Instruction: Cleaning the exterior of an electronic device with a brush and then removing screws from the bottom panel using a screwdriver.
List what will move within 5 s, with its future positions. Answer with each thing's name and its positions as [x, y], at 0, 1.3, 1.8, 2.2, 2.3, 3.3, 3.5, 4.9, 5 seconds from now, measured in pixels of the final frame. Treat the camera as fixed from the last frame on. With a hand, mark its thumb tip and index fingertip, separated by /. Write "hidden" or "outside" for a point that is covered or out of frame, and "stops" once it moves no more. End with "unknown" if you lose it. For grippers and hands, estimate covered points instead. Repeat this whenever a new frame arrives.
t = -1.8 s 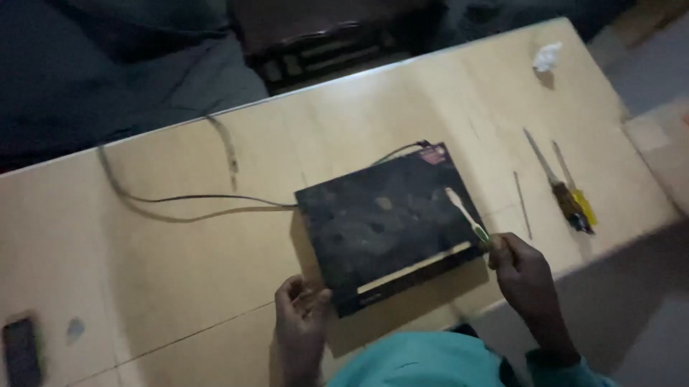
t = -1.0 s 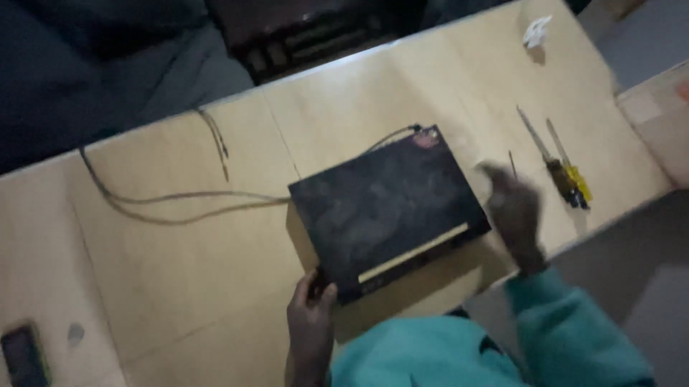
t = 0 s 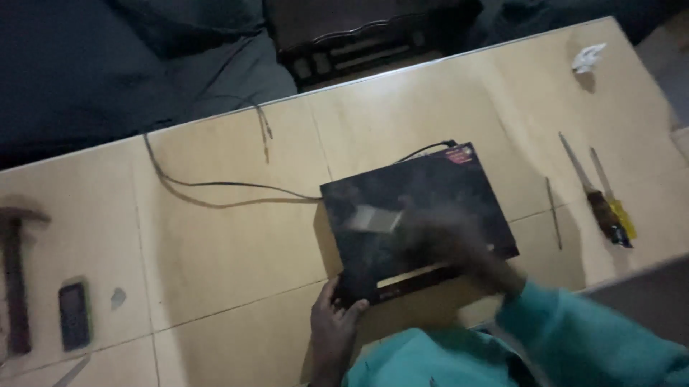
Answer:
white and green toothbrush: [396, 223] [480, 229] [529, 246] [562, 257] [538, 261] [387, 284] [533, 171] [385, 212] [386, 291]
left hand: [366, 300]/[346, 275] [367, 308]/[351, 280] [367, 302]/[355, 280] [353, 301]/[340, 285] [353, 302]/[341, 285] [353, 297]/[336, 284] [354, 295]/[341, 282] [360, 304]/[356, 289] [358, 306]/[353, 286]
right hand: [417, 232]/[409, 214] [491, 270]/[480, 268] [543, 271]/[540, 257] [583, 289]/[583, 270] [565, 300]/[570, 290] [426, 301]/[416, 285] [535, 188]/[519, 188] [406, 234]/[395, 232] [425, 285]/[406, 285]

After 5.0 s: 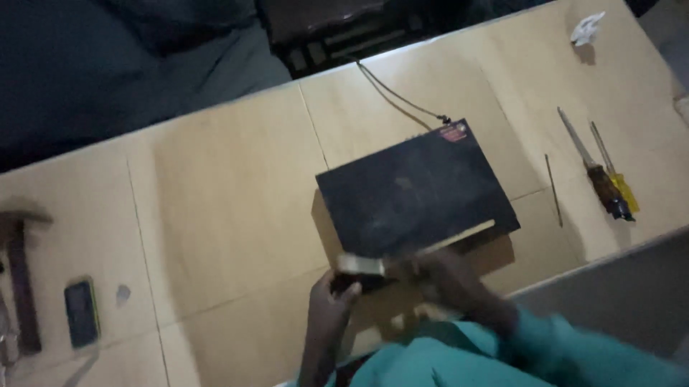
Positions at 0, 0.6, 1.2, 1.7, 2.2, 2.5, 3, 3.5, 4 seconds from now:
white and green toothbrush: [382, 268] [401, 300] [481, 275] [580, 249] [563, 246] [559, 209] [491, 227] [391, 266] [410, 274]
left hand: [356, 284]/[350, 266] [350, 271]/[351, 284] [344, 267]/[328, 269] [344, 265]/[329, 272] [343, 263]/[331, 279] [347, 263]/[339, 274] [353, 267]/[347, 282] [315, 257]/[341, 267] [312, 256]/[339, 266]
right hand: [420, 259]/[402, 260] [429, 316]/[416, 302] [503, 294]/[492, 279] [583, 268]/[577, 254] [582, 262]/[572, 248] [580, 217]/[562, 207] [508, 224]/[495, 221] [425, 262]/[408, 255] [426, 274]/[417, 263]

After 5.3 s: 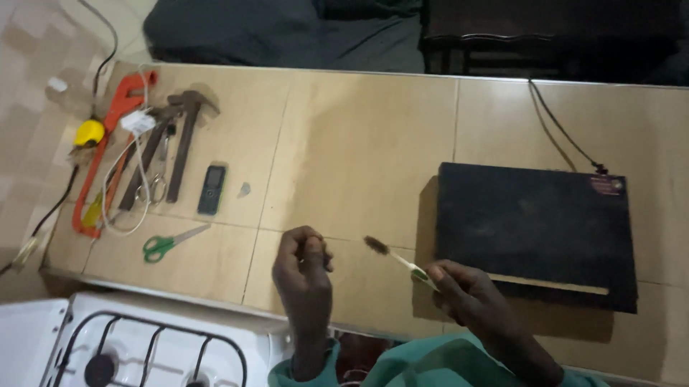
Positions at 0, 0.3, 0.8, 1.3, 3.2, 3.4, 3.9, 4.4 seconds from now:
white and green toothbrush: [411, 267] [423, 238] [248, 246] hidden hidden [308, 219] stops
black DVD player with grey underside: [535, 234] [535, 234] [535, 234] [535, 234] [682, 196] [669, 234] [576, 243] [561, 239]
left hand: [318, 240]/[327, 244] [374, 247]/[349, 235] [248, 244]/[244, 250] [257, 221]/[247, 218] [670, 294]/[650, 231] outside [491, 251]/[467, 238] [487, 257]/[458, 238]
right hand: [433, 272]/[422, 290] [449, 260]/[431, 268] [455, 284]/[439, 279] [632, 290]/[607, 288] outside/[683, 180] outside/[684, 229] outside/[656, 238] [668, 247]/[644, 228]

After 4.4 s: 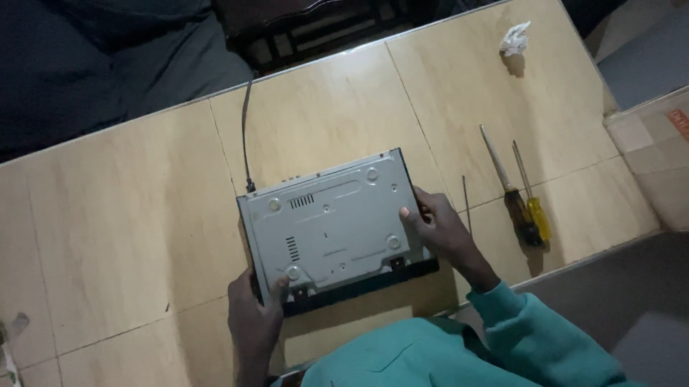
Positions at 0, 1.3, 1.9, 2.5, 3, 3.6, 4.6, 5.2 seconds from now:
dark-handled screwdriver: [510, 191] [516, 194] [535, 135] [443, 126] [427, 122] [425, 122] [391, 134] [371, 111]
left hand: [282, 277]/[259, 266] [285, 262]/[244, 249] [389, 208]/[354, 165] [379, 203]/[358, 155] [382, 203]/[358, 154] [382, 203]/[358, 154] [371, 150]/[374, 110] [384, 125]/[363, 102]
right hand: [400, 208]/[396, 188] [521, 215]/[540, 204] [543, 160]/[561, 145] [444, 109]/[463, 79] [423, 98]/[443, 73] [418, 98]/[437, 77] [396, 128]/[395, 137] [360, 97]/[374, 70]

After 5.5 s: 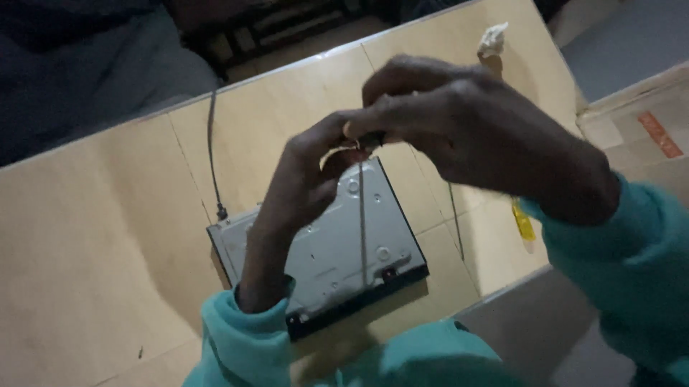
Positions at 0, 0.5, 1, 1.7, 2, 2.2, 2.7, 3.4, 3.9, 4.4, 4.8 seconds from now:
dark-handled screwdriver: [366, 140] [380, 124] [396, 128] [403, 129] [391, 127] [396, 123] [390, 134] [404, 128] [397, 125] [382, 131] [391, 128]
left hand: [366, 153]/[374, 116] [392, 142]/[379, 101] [401, 147]/[381, 124] [404, 150]/[381, 122] [388, 149]/[389, 121] [404, 148]/[378, 126] [404, 153]/[383, 134] [405, 144]/[384, 128] [406, 143]/[377, 128] [395, 153]/[381, 142] [387, 162]/[389, 132]
right hand: [386, 147]/[353, 129] [382, 125]/[390, 86] [384, 151]/[390, 99] [371, 147]/[381, 87] [380, 149]/[371, 66] [377, 140]/[394, 83] [383, 161]/[381, 71] [390, 146]/[404, 86] [402, 156]/[401, 79] [397, 157]/[384, 80] [397, 141]/[396, 96]

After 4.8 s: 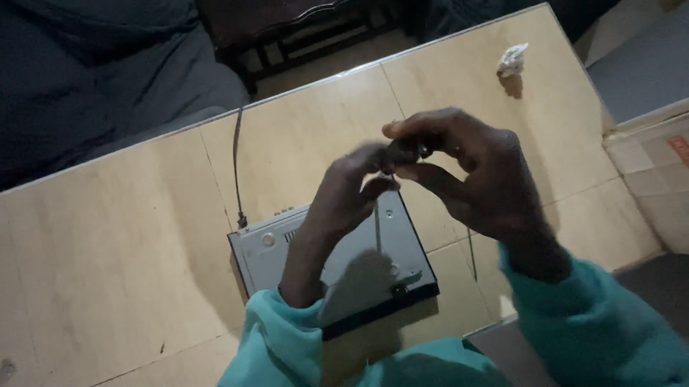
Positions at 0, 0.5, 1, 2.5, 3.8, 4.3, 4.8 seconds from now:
dark-handled screwdriver: [398, 156] [434, 170] [406, 158] [539, 189] [294, 212] [297, 206] [286, 213]
small dark screw: hidden hidden [379, 183] hidden [287, 185] stops
left hand: [397, 185]/[399, 158] [406, 186]/[393, 167] [371, 181]/[383, 170] [348, 168]/[343, 162] [304, 224]/[306, 208] stops
right hand: [401, 171]/[400, 131] [388, 177]/[414, 125] [415, 160]/[419, 108] [615, 179]/[642, 142] [307, 204]/[317, 163] [311, 192]/[319, 157] [297, 206]/[296, 168]

